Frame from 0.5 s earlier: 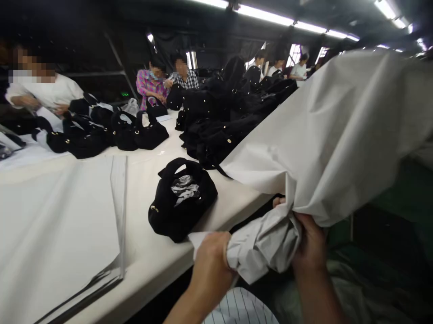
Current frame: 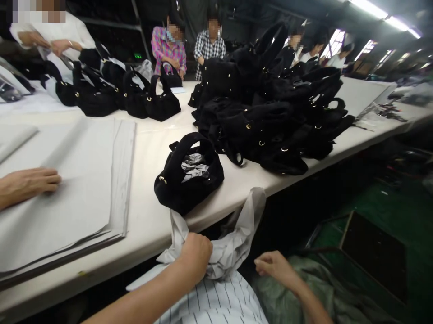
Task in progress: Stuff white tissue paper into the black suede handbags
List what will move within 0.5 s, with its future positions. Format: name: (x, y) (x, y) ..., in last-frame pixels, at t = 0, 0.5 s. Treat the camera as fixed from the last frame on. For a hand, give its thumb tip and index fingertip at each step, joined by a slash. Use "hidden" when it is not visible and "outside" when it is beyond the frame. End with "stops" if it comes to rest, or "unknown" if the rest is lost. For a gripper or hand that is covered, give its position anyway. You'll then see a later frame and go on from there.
white tissue paper sheet: (273, 211) (221, 235)
right hand: (253, 257)/(257, 264) (233, 263)/(222, 219)

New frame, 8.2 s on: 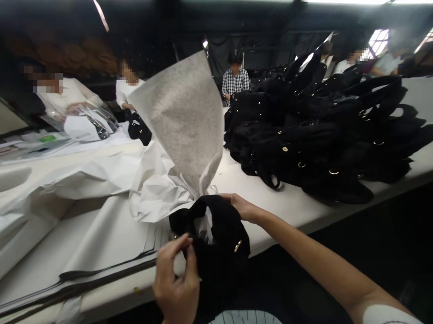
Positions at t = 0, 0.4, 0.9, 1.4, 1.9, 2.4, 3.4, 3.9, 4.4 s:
black suede handbag: (213, 241) (203, 241) (228, 248) (228, 234) (223, 235) (216, 249) (224, 259) (218, 271) (213, 253)
white tissue paper sheet: (179, 148) (147, 148) (143, 175) (138, 194) (201, 148) (225, 147) (147, 183) (158, 216) (204, 195)
left hand: (200, 248)/(196, 235) (183, 216)/(173, 213) (212, 251)/(206, 247) (199, 217)/(198, 210) (209, 229)/(192, 204) (195, 236)/(181, 224) (188, 207)/(186, 202) unknown
right hand: (216, 213)/(208, 203) (212, 216)/(202, 190) (221, 209)/(206, 192) (180, 204)/(177, 187) (233, 165)/(230, 164) (243, 175)/(244, 171) (217, 210)/(207, 191) (222, 237)/(215, 240) (215, 228)/(211, 223)

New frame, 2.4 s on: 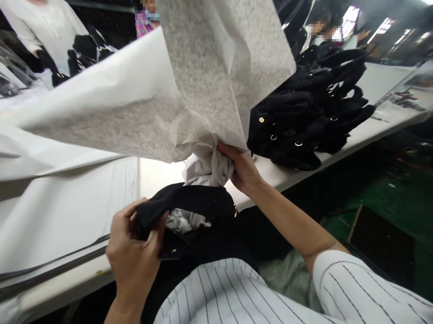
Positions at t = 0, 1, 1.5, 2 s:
black suede handbag: (189, 223) (197, 231) (192, 242) (185, 228)
white tissue paper sheet: (196, 108) (66, 151) (110, 198) (173, 169)
left hand: (164, 214)/(145, 203) (153, 184)/(150, 178) unknown
right hand: (219, 145)/(220, 141) (187, 185)/(175, 163) (196, 210)/(188, 215) (187, 203)/(182, 199)

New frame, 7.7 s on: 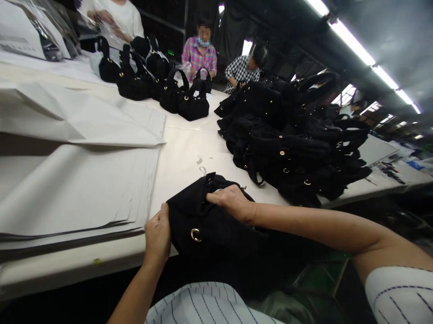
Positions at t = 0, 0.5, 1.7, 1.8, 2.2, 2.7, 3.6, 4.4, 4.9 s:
black suede handbag: (210, 221) (204, 210) (210, 213) (210, 213) (202, 178) (207, 192) (223, 195) (224, 197) (228, 199)
white tissue paper sheet: hidden hidden hidden hidden hidden (219, 166) (216, 175) (214, 184) (222, 199)
left hand: (168, 203)/(174, 216) (167, 204)/(164, 199) (194, 185)/(183, 196) (192, 184)/(182, 195) (200, 187)/(189, 199) (191, 180)/(186, 190) (210, 196)/(212, 198) (213, 193)/(215, 172) unknown
right hand: (206, 214)/(211, 207) (201, 188)/(205, 193) (199, 201)/(197, 201) (199, 202)/(199, 201) (209, 177)/(205, 177) (262, 186)/(252, 178) (237, 204)/(234, 195) (234, 176)/(234, 190) (239, 165)/(238, 183)

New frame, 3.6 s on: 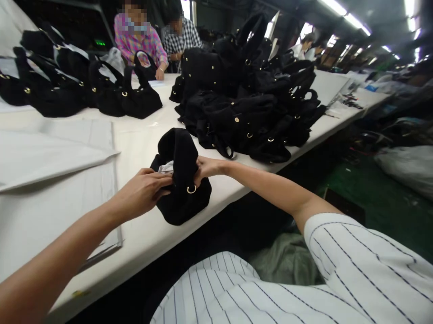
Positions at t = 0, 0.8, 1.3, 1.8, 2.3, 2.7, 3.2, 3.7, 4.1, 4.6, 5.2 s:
black suede handbag: (181, 184) (180, 186) (182, 186) (168, 185) (162, 180) (155, 190) (164, 193) (170, 185) (184, 184) (186, 180) (194, 188)
white tissue paper sheet: (166, 168) (163, 178) (174, 189) hidden hidden hidden hidden hidden hidden hidden hidden
left hand: (169, 190)/(174, 191) (166, 187)/(163, 166) unknown
right hand: (196, 187)/(191, 180) (184, 162)/(188, 175) (182, 150)/(192, 167) (169, 147)/(174, 165) (160, 146)/(159, 165) (151, 149)/(156, 165) (146, 154)/(153, 167) (206, 138)/(196, 144) (198, 160)/(193, 168) (211, 163)/(203, 171) (216, 163)/(206, 172)

